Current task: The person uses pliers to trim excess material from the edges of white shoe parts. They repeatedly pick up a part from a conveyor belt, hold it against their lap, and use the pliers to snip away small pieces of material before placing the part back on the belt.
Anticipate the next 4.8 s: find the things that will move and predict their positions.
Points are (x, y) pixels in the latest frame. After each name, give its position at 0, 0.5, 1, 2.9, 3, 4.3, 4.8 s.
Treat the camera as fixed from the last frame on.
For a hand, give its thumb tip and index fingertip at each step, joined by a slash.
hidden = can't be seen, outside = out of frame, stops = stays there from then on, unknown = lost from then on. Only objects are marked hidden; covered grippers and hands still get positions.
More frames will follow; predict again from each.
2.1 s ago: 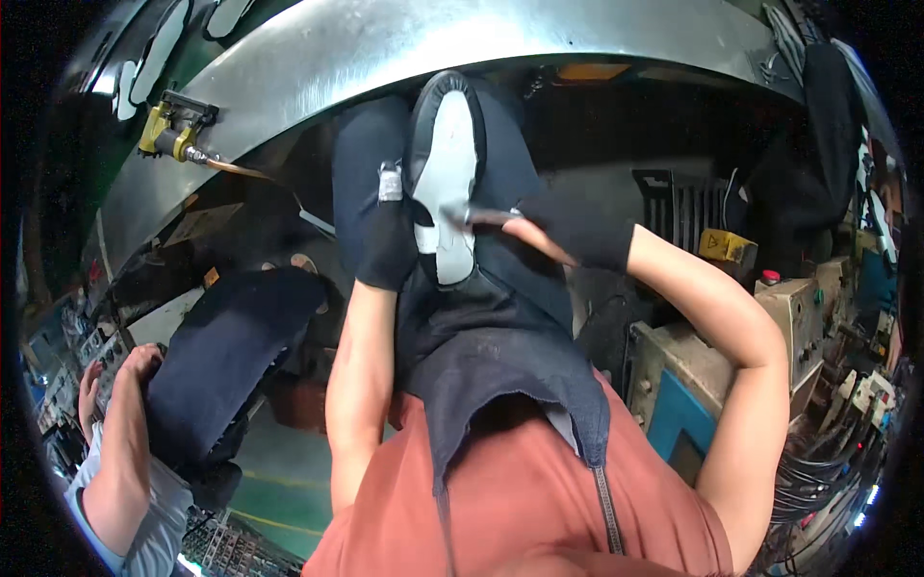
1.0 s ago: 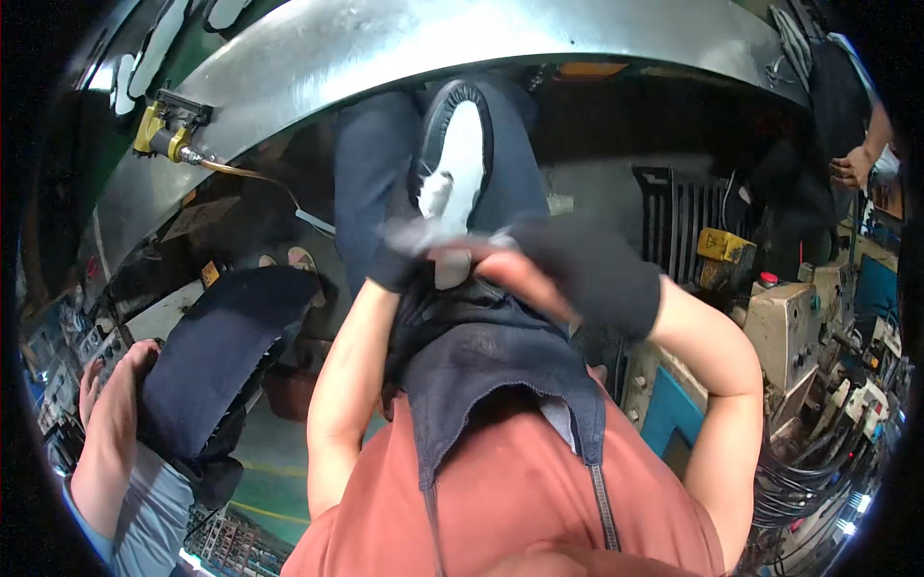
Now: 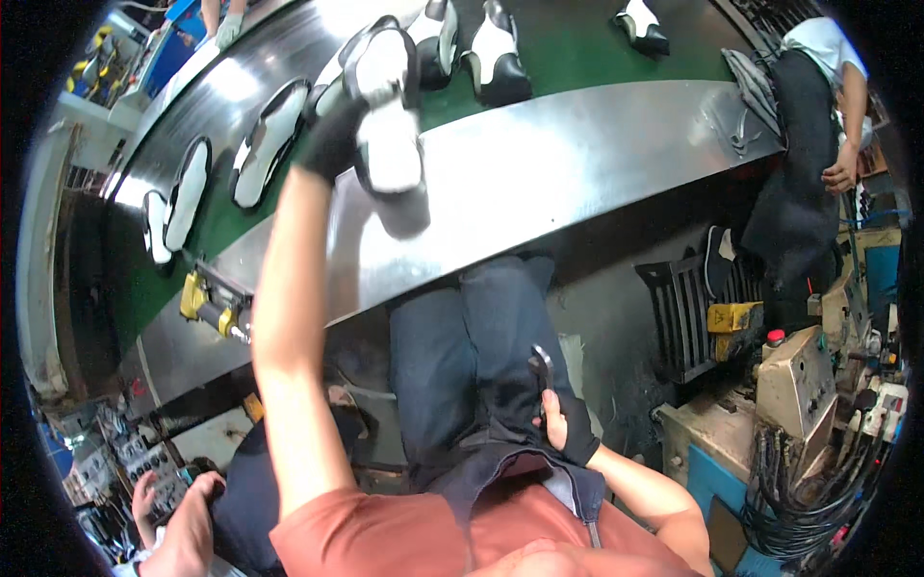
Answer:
metal lasting pliers: (543, 375) (556, 376) (563, 366) (470, 379) (473, 380) hidden (508, 353)
black and white shoe: (387, 108) (394, 87) (394, 87) (394, 87) (394, 87) hidden hidden
black and white shoe: (435, 39) (437, 37) (368, 305) (444, 388) (444, 387) (485, 441) (480, 378)
left hand: (385, 98)/(394, 96) (478, 65)/(421, 47) (303, 309)/(300, 277) (423, 352)/(453, 337) (420, 353)/(451, 337) (440, 410)/(458, 392) (462, 363)/(449, 343)
right hand: (545, 393)/(542, 416) (552, 395)/(541, 415) (565, 382)/(549, 396) (476, 406)/(475, 407) (477, 406)/(473, 406) (522, 474)/(518, 459) (519, 340)/(506, 369)

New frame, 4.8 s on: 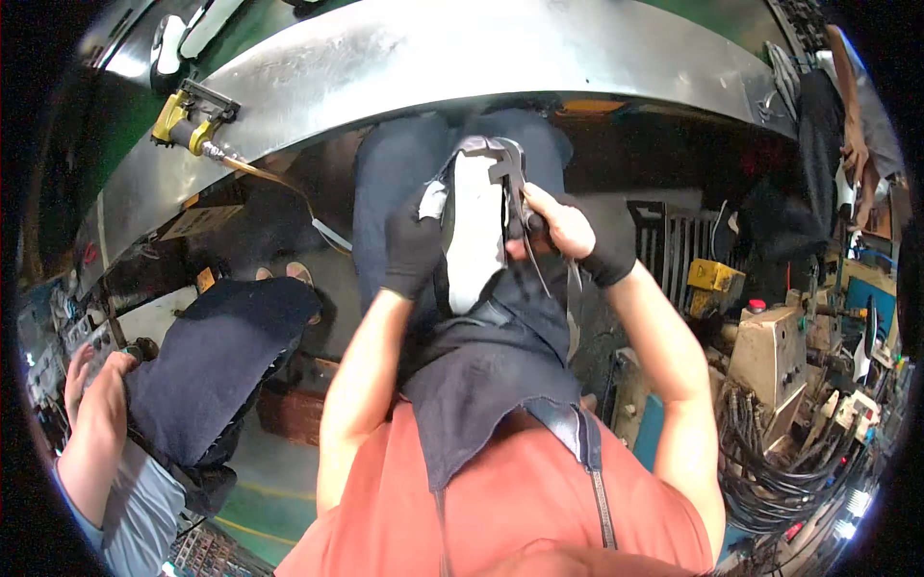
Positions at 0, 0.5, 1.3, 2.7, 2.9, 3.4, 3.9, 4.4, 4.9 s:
metal lasting pliers: (515, 202) (522, 235) (480, 233) (566, 257) (506, 258) (486, 242) (498, 227) (502, 224) (486, 235)
black and white shoe: (478, 224) (484, 225) (479, 216) (497, 200) (496, 200) (454, 192) (452, 195) (465, 197) (471, 203)
left hand: (461, 204)/(448, 185) (459, 261)/(452, 229) (484, 214)/(448, 178) (474, 236)/(440, 193) (484, 275)/(450, 234) (453, 263)/(443, 241) (425, 195)/(440, 198) (457, 220)/(450, 198) (489, 247)/(459, 189)
right hand: (532, 187)/(508, 222) (533, 241)/(518, 254) (530, 242)/(544, 234) (584, 279)/(584, 290) (532, 270)/(546, 267) (515, 250)/(536, 234) (518, 240)/(528, 246) (521, 248)/(549, 236) (511, 258)/(526, 244)

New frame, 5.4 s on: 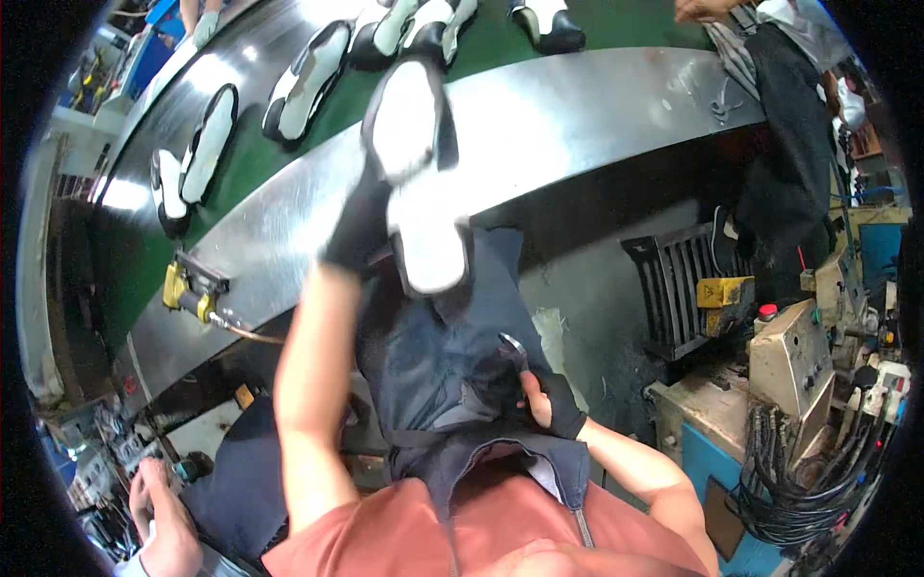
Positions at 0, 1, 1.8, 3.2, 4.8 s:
metal lasting pliers: (517, 361) (518, 357) (437, 369) hidden (456, 358)
black and white shoe: (419, 180) (452, 39) stops
black and white shoe: (381, 32) (333, 84) (396, 373) (427, 415) (433, 347)
left hand: (422, 159)/(440, 152) (317, 158)/(313, 135) (348, 317)/(385, 310) (370, 395)/(390, 355) (450, 371)/(421, 349)
right hand: (523, 374)/(517, 390) (523, 377)/(512, 389) (453, 369)/(435, 381) (483, 444)/(474, 422) (468, 368)/(483, 362)

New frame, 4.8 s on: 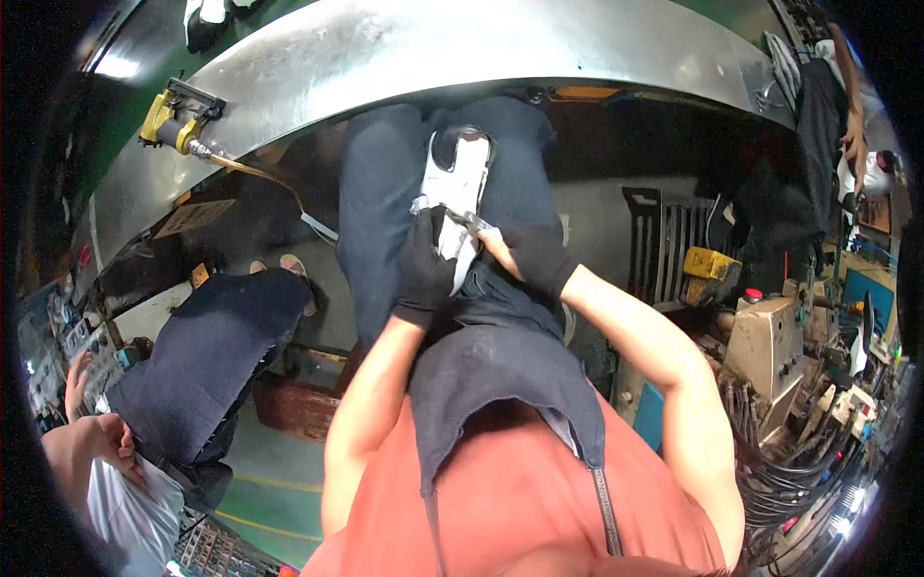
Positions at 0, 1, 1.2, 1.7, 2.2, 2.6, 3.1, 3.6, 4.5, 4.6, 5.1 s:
metal lasting pliers: (471, 226) (508, 263) (473, 256) (578, 239) (493, 268) (488, 234) (504, 225) (531, 218) (496, 201) (485, 224) (545, 257)
black and white shoe: (458, 199) (468, 211) (477, 197) (405, 237) (501, 211) (459, 188) (463, 196) (471, 197) (483, 205) (479, 203) (422, 138)
left hand: (462, 238)/(435, 207) (447, 258)/(450, 245) (476, 254)/(446, 223) (390, 216)/(356, 149) (486, 283)/(451, 234) (449, 221)/(441, 194) (418, 177)/(458, 173) (465, 193)/(447, 175) (486, 245)/(460, 181) (484, 253)/(462, 189) (389, 92)/(418, 84)
right hand: (485, 238)/(496, 240) (525, 268)/(531, 289) (500, 273)/(498, 264) (588, 255)/(585, 280) (512, 282)/(539, 282) (514, 242)/(538, 237) (529, 243)/(536, 251) (550, 235)/(567, 240) (522, 225)/(541, 234) (521, 246)/(537, 240) (547, 276)/(536, 298)

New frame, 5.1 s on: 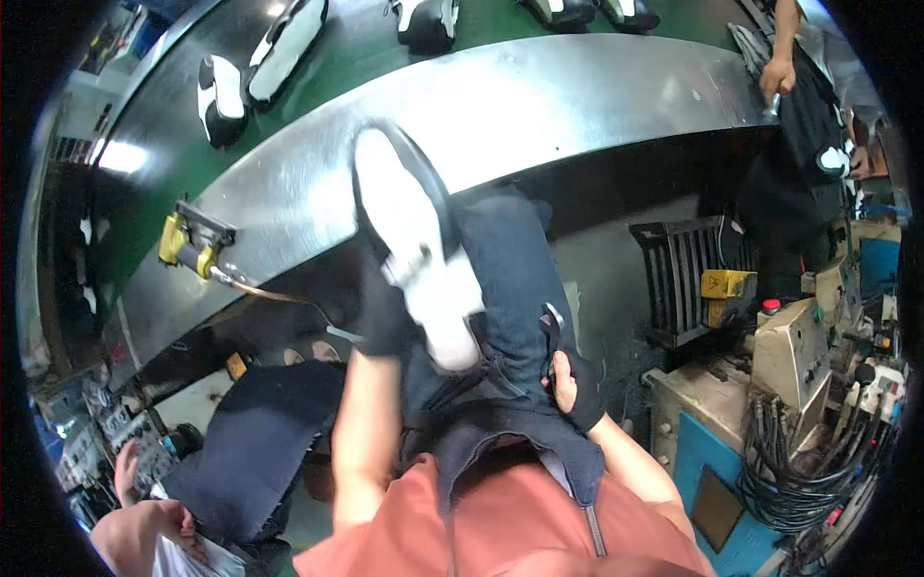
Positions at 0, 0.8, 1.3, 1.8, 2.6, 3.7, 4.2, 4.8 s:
metal lasting pliers: (553, 335) (561, 315) (534, 326) (493, 324) (489, 321) (482, 325) (497, 348) (500, 324)
black and white shoe: (419, 245) (355, 29) (355, 29) (355, 29) (355, 29) hidden hidden hidden
black and white shoe: (426, 23) outside (427, 334) (451, 329) (438, 341) (446, 323) (442, 334) (499, 406)
left hand: (375, 224)/(401, 205) (438, 23)/(416, 17) (422, 300)/(413, 277) (371, 263)/(435, 253) (381, 280)/(433, 273) (402, 265)/(452, 262) (426, 330)/(452, 292) (440, 406)/(477, 372)
right hand: (557, 353)/(551, 374) (563, 341)/(551, 359) (550, 343)/(550, 370) (511, 317)/(489, 338) (507, 335)/(488, 353) (486, 347)/(466, 341) (485, 379)/(475, 358) (530, 446)/(514, 431)

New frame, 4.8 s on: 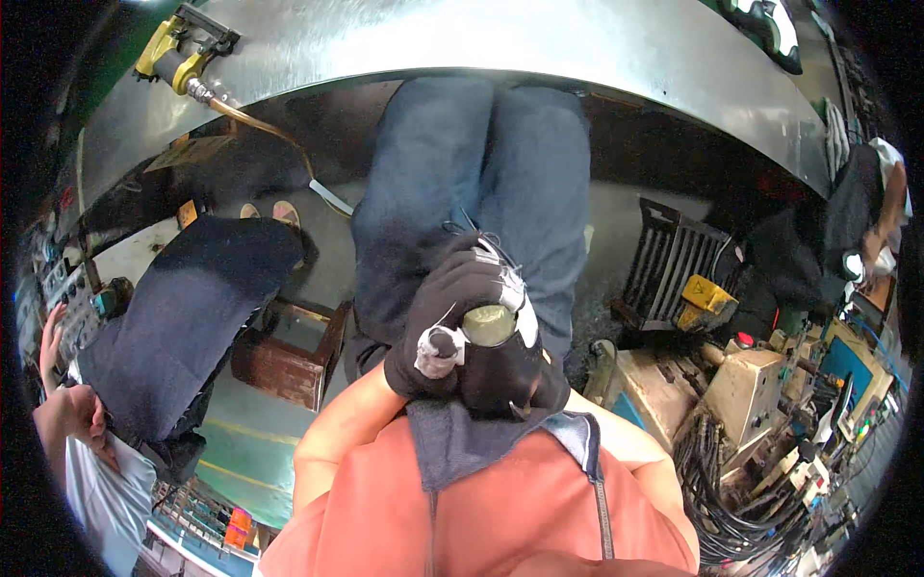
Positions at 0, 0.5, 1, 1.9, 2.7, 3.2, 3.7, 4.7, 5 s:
metal lasting pliers: (539, 240) (560, 215) (548, 228) (600, 255) (538, 256) (524, 294) (515, 297) (499, 293) (494, 287)
black and white shoe: (498, 335) (511, 215) (515, 221) (518, 196) (518, 209) (520, 213) (512, 208) (504, 211) (504, 207)
left hand: (466, 323)/(506, 289) (492, 201)/(473, 160) (470, 258)/(486, 198) (505, 206)/(484, 168) (506, 265)/(465, 207) (498, 291)/(453, 235) (494, 294)/(467, 236) (461, 290)/(445, 249) (478, 296)/(444, 248)
right hand: (505, 387)/(493, 364) (571, 228)/(551, 270) (567, 238)/(546, 256) (620, 288)/(630, 288) (557, 286)/(555, 283) (548, 313)/(562, 310) (536, 319)/(549, 321) (517, 318)/(537, 306) (514, 321)/(523, 327)

